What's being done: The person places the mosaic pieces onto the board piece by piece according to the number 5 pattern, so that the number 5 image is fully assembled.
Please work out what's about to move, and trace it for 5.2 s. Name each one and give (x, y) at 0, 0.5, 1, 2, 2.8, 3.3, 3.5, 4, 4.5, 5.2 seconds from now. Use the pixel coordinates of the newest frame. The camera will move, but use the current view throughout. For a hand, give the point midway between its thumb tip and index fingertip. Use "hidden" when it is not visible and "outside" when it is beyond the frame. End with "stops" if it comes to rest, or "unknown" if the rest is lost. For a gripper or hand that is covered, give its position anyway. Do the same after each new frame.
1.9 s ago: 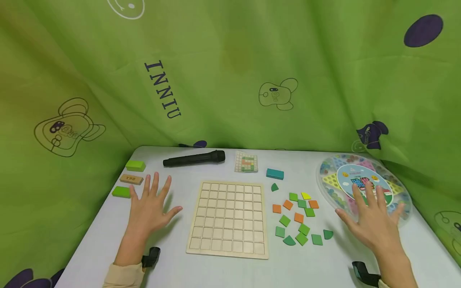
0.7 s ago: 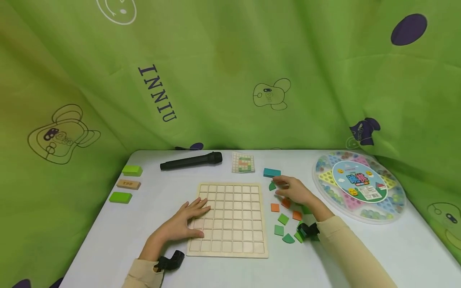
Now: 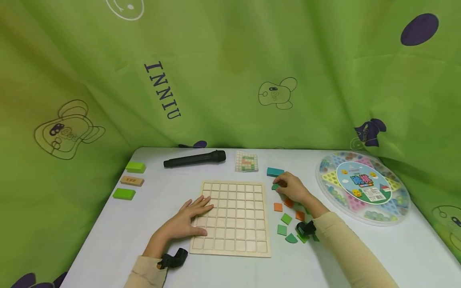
dark green quarter-circle tile: (275, 187) (266, 185) (234, 189) (222, 196) stops
orange square tile: (300, 216) (300, 216) (300, 216) (300, 216) (300, 216) (300, 216) (300, 216) (300, 216) (299, 214) (280, 198)
right hand: (275, 187) (267, 185) (234, 190) (222, 197) (245, 191) (294, 198) (305, 202) (299, 215) (298, 216) (279, 200)

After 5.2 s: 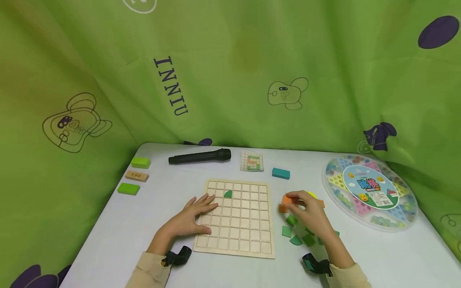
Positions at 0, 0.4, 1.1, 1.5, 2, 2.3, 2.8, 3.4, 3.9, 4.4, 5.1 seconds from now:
orange square tile: (287, 199) (245, 194) (227, 202) stops
orange square tile: (283, 208) (283, 208) (283, 208) (283, 208) (283, 208) (283, 208) (283, 208) (283, 208) (277, 203) (238, 205) (227, 210)
right hand: (286, 202) (244, 196) (224, 202) (224, 202) (225, 203) (232, 201) (279, 203) (284, 210) (276, 206) (238, 207) (226, 212)

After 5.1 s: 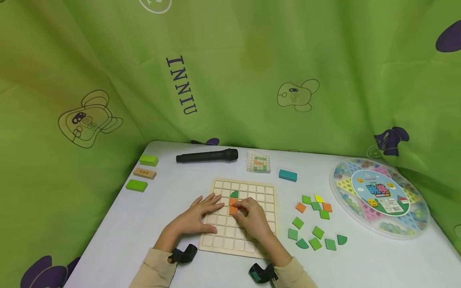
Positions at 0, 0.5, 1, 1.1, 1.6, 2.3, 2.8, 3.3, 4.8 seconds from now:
orange square tile: (300, 207) (300, 207) (300, 207) (300, 207) (300, 207) (301, 205) (298, 205) (254, 205) (242, 211)
right hand: (232, 211) (231, 212) (232, 212) (233, 210) (270, 202) (302, 207) (297, 207) (255, 208) (273, 202)

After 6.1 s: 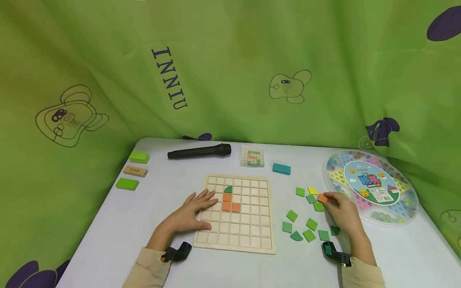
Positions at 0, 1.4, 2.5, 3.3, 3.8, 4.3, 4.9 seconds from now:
orange square tile: (322, 198) (246, 207) stops
light green square tile: (300, 192) (300, 192) hidden (299, 190) (272, 182) (241, 186) (237, 190)
right hand: (325, 199) (247, 208) (284, 192) (301, 191) (274, 182) (241, 186) (236, 191)

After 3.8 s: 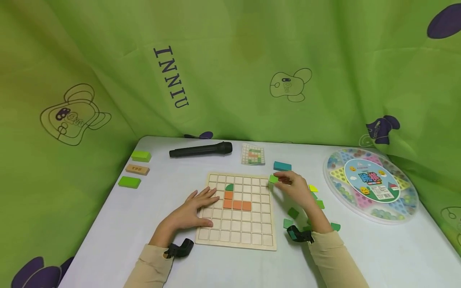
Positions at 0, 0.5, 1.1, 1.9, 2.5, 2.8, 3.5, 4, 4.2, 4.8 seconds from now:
light green square tile: (273, 180) (242, 183) (238, 188) stops
light green square tile: (321, 205) (321, 205) (321, 205) (321, 205) (321, 205) (320, 204) (278, 189) (248, 187) stops
right hand: (275, 180) (242, 184) (237, 189) (292, 190) (320, 204) (321, 206) (279, 190) (249, 187) stops

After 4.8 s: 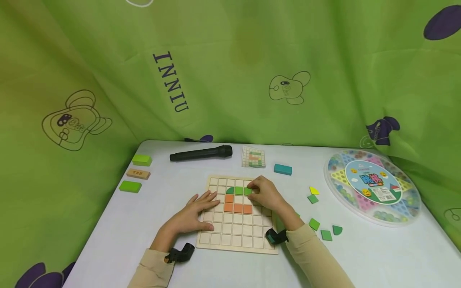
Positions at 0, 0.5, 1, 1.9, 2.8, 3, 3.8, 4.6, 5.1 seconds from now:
dark green square tile: (313, 198) (313, 198) (313, 198) (312, 197) (257, 192) stops
yellow triangle tile: (313, 190) (313, 190) (313, 190) (313, 190) (313, 190) (313, 190) (313, 190) (306, 190) (265, 203)
right hand: (247, 193) (281, 189) (315, 195) (313, 198) (257, 192) (256, 192) (310, 185) (307, 191) (265, 204)

